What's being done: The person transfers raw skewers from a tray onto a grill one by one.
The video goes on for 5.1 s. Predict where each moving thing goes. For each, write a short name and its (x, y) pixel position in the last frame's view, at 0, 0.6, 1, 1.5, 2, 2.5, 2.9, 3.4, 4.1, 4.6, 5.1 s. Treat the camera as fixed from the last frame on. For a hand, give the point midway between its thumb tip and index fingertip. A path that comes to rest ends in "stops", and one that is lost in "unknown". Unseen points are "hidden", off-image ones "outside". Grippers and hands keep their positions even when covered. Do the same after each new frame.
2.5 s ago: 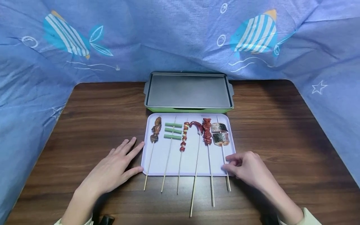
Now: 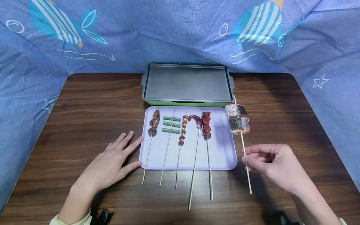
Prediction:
fish chunk skewer: (240, 124) (241, 109) (231, 97) (224, 88) (222, 86) stops
right hand: (246, 158) (247, 140) (237, 124) (229, 109) (226, 106) (225, 105) (224, 106) (231, 109) (215, 156) (209, 160) (210, 159)

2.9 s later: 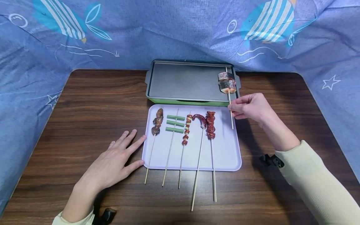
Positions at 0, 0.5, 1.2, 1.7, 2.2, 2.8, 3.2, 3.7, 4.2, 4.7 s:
red meat skewer: (211, 128) (211, 128) (211, 128) (211, 128) (211, 128) (215, 132) (219, 131) (219, 122) (224, 104) (222, 88)
right hand: (230, 106) (237, 109) (220, 157) (213, 161) (214, 160) (221, 166) (225, 169) (226, 163) (229, 143) (226, 121)

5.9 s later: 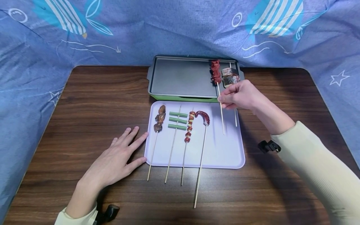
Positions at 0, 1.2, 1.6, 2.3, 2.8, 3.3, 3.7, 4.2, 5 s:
right hand: (220, 99) (220, 99) (226, 110) (214, 159) (208, 158) (204, 155) (204, 154) (208, 156) (210, 158)

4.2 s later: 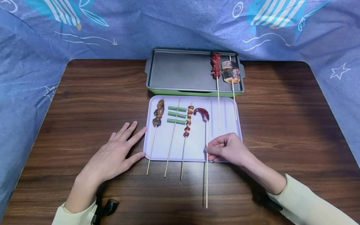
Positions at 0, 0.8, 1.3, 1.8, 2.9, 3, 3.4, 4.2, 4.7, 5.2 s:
octopus tentacle skewer: (206, 116) (205, 109) (211, 72) (209, 59) (206, 60) stops
right hand: (207, 151) (209, 153) (213, 120) (209, 95) (207, 86) (207, 86) (207, 86) (209, 106) (196, 148) (188, 151)

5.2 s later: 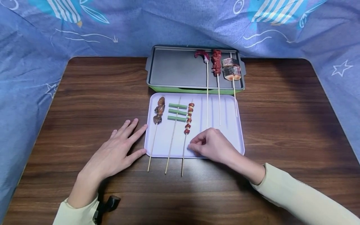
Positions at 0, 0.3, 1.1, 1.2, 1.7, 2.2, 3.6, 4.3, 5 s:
red and yellow mixed skewer: (189, 119) (189, 119) (190, 119) (190, 119) (193, 122) (188, 122) (190, 61) stops
right hand: (189, 148) (186, 147) (185, 147) (187, 147) (192, 153) (190, 158) (187, 86) (189, 83) (189, 83)

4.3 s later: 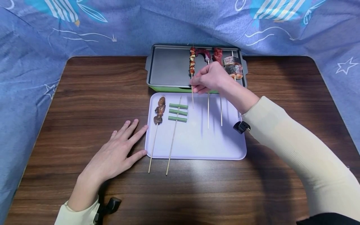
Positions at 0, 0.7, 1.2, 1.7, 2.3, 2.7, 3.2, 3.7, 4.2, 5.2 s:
green bean skewer: (178, 112) (178, 112) (178, 112) (178, 112) (178, 112) (178, 112) (178, 113) (178, 112) (177, 111) (165, 105)
right hand: (190, 82) (190, 82) (189, 83) (194, 87) (185, 139) (178, 152) (173, 147) (171, 145) (175, 145) (170, 150)

